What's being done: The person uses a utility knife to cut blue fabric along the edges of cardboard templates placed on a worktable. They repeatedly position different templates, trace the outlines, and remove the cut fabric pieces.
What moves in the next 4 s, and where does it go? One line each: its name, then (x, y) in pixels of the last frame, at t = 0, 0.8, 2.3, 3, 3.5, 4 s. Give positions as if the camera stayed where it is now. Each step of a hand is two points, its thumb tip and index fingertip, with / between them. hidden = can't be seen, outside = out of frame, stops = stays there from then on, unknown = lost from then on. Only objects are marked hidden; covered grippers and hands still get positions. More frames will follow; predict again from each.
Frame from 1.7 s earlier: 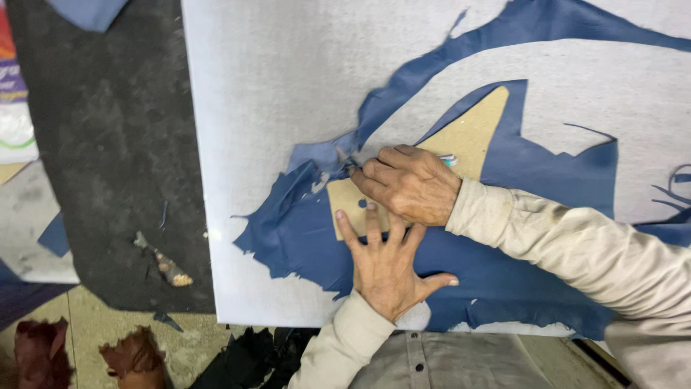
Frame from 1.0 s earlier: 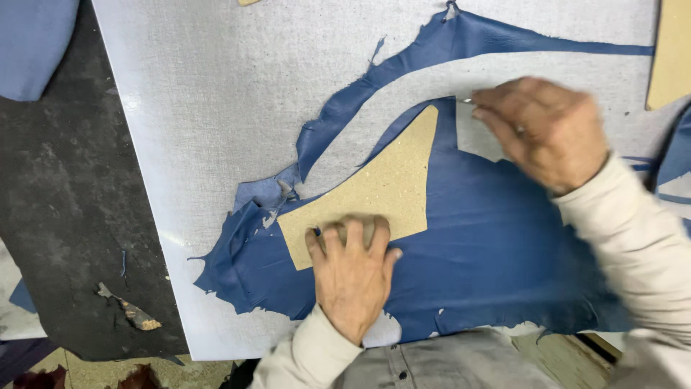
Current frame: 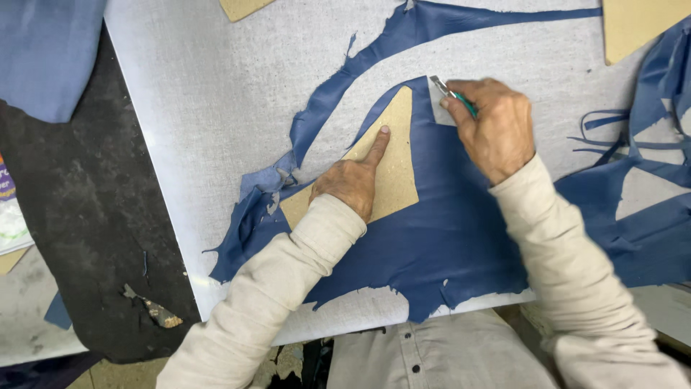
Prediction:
teal utility knife: (456, 97) (411, 125) hidden (308, 258) (381, 223) (495, 172)
left hand: (356, 189)/(385, 124) (358, 205)/(385, 128) (349, 188)/(397, 154) (348, 184)/(400, 146) (349, 177)/(390, 146) (337, 183)/(371, 148)
right hand: (446, 99)/(449, 84) (407, 140)/(411, 130) (295, 240)/(299, 239) (317, 281)/(312, 258) (332, 253)/(322, 238) (437, 197)/(420, 185)

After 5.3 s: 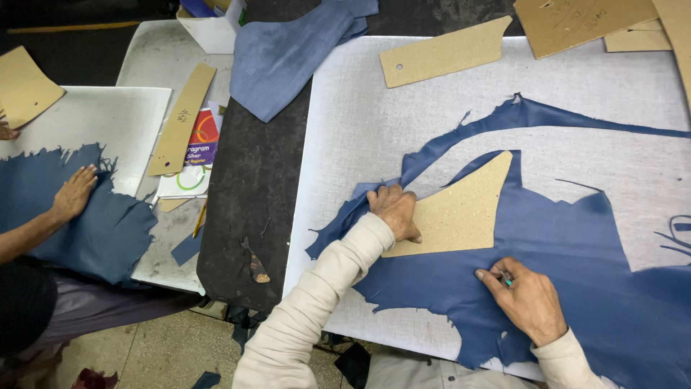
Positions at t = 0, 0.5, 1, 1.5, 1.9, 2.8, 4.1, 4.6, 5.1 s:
teal utility knife: (505, 280) (508, 290) (487, 255) (505, 260) (496, 270) (607, 251) hidden (589, 240) (496, 305)
triangular cardboard template: (456, 216) (417, 155) (400, 176) (352, 234) (307, 178) (296, 147) stops
large blue fabric sheet: (561, 249) (574, 287) (590, 307) (580, 319) (506, 309) (543, 282) (519, 264) (506, 261) (555, 269)
triangular blue fabric piece: hidden (443, 188) (409, 223) (411, 239) (310, 175) (268, 123) stops
left hand: (419, 243)/(409, 204) (386, 193)/(388, 164) (354, 209)/(362, 187) (291, 245)/(300, 236) (232, 192)/(238, 188) (334, 239)/(321, 234) (441, 291)/(419, 233) (430, 308)/(406, 241) (419, 304)/(385, 245)
right hand: (480, 274)/(495, 280) (485, 289)/(495, 288) (468, 250)/(492, 220) (505, 244)/(492, 226) (476, 262)/(491, 229) (578, 247)/(598, 247) (529, 220)/(540, 194) (513, 186)/(530, 165) (464, 288)/(470, 252)

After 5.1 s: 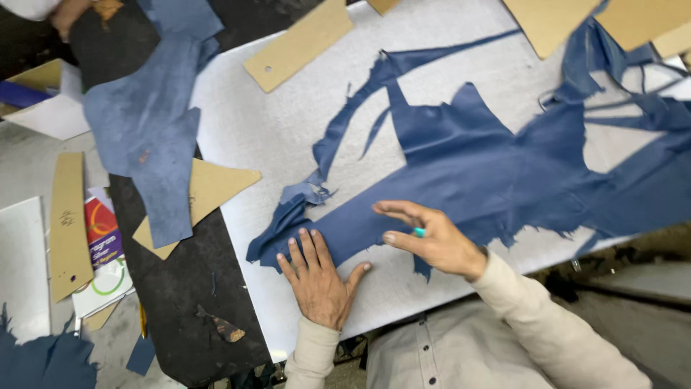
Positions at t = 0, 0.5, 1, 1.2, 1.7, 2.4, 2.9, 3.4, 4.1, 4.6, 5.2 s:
teal utility knife: (418, 231) (491, 290) outside (679, 144) (566, 183) (497, 227) (515, 220) (566, 206) (428, 194) (448, 213) (474, 236)
long cardboard template with hole: (299, 45) (299, 45) (299, 45) (299, 45) (299, 45) (270, 22) (322, 121) (491, 230) (369, 209) (382, 212) (398, 215)
left hand: (369, 265)/(313, 233) (435, 233)/(389, 183) (464, 230)/(413, 189) (520, 228)/(465, 185) (427, 160)/(385, 129) (265, 59)/(224, 20) (322, 171)/(317, 161) (419, 304)/(412, 292) (327, 276)/(310, 259) (315, 280)/(304, 269) (336, 255)/(339, 225)
right hand: (387, 233)/(378, 199) (462, 284)/(453, 276) outside (638, 138)/(644, 131) (544, 186)/(553, 181) (474, 229)/(479, 201) (486, 214)/(489, 185) (529, 206)/(522, 207) (410, 191)/(415, 190) unknown

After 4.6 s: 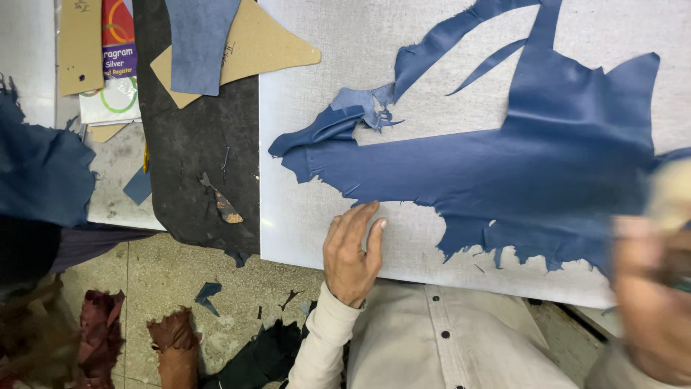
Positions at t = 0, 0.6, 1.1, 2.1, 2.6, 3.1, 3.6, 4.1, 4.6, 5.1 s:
teal utility knife: (559, 217) (573, 255) (569, 201) (529, 215) (524, 213) (523, 212) (561, 220) (460, 160) (351, 140) (532, 122)
long cardboard template with hole: (480, 182) (498, 193) (451, 173) (439, 163) (443, 159) (442, 158) (435, 166) (444, 162) stops
left hand: (379, 222)/(372, 205) (407, 204)/(427, 173) (333, 189)/(342, 165) (347, 165)/(349, 152) (347, 165)/(348, 153) (347, 162)/(349, 150) (341, 172)/(340, 158) (457, 260)/(437, 184) (455, 260)/(439, 192) (463, 255)/(448, 179)

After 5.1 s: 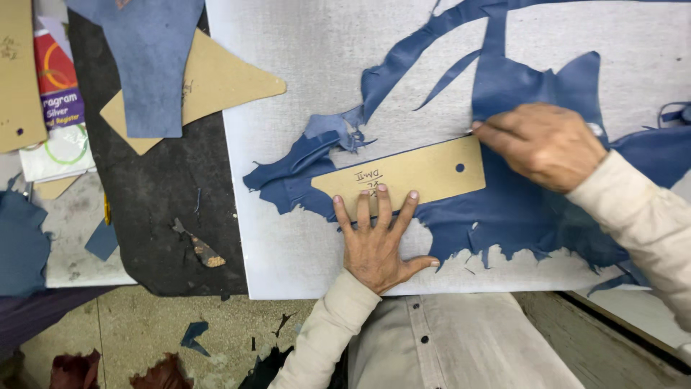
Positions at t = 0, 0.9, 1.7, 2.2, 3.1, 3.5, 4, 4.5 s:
teal utility knife: (478, 130) (485, 179) (511, 229) (420, 213) (505, 232) (460, 219) (383, 163) (405, 252)
left hand: (438, 263)/(411, 194) (415, 187)/(448, 148) (365, 179)/(414, 160) (374, 181)/(418, 155) (349, 170)/(389, 153) (376, 276)/(371, 216) (389, 295)/(383, 222) (363, 198)/(384, 190)
right hand: (487, 140)/(474, 127) (488, 190)/(492, 172) (437, 225)/(433, 213) (364, 235)/(355, 225) (487, 225)/(490, 213) (388, 217)/(381, 202) (329, 194)/(309, 180) (391, 249)/(395, 227)

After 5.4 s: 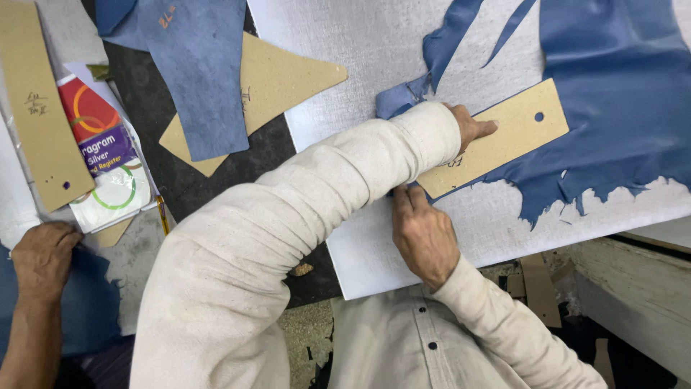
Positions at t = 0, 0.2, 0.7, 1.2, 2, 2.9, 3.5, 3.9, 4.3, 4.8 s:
teal utility knife: (441, 189) (424, 185) (484, 209) (441, 218) (533, 172) (520, 166) (612, 178) (618, 150) (618, 148) (591, 109)
long cardboard template with hole: (491, 140) (491, 140) (491, 140) (491, 140) (491, 140) (491, 140) (506, 138) (512, 133) (477, 130) (460, 165)
large blue fabric sheet: (621, 97) (621, 97) (621, 97) (621, 97) (621, 97) (621, 97) (621, 97) (621, 97) (638, 88) (659, 97)
crumpled blue fabric scrap: hidden hidden hidden hidden (367, 148) (359, 111) (361, 100) stops
left hand: (476, 138)/(482, 126) (466, 148)/(492, 129) (475, 143)/(491, 128) (446, 157)/(494, 128) (357, 183)/(329, 144) (306, 108)/(312, 99) (463, 174)/(452, 130) (479, 175)/(451, 129) (448, 166)/(429, 134) (431, 193)/(423, 171)
right hand: (402, 204)/(404, 186) (425, 196)/(423, 178) (421, 186)/(414, 174) (448, 230)/(448, 220) (518, 175)/(522, 153) (495, 183)/(514, 150) (586, 158)/(614, 131) (596, 139)/(622, 119) (597, 143)/(617, 119) (574, 102)/(589, 93)

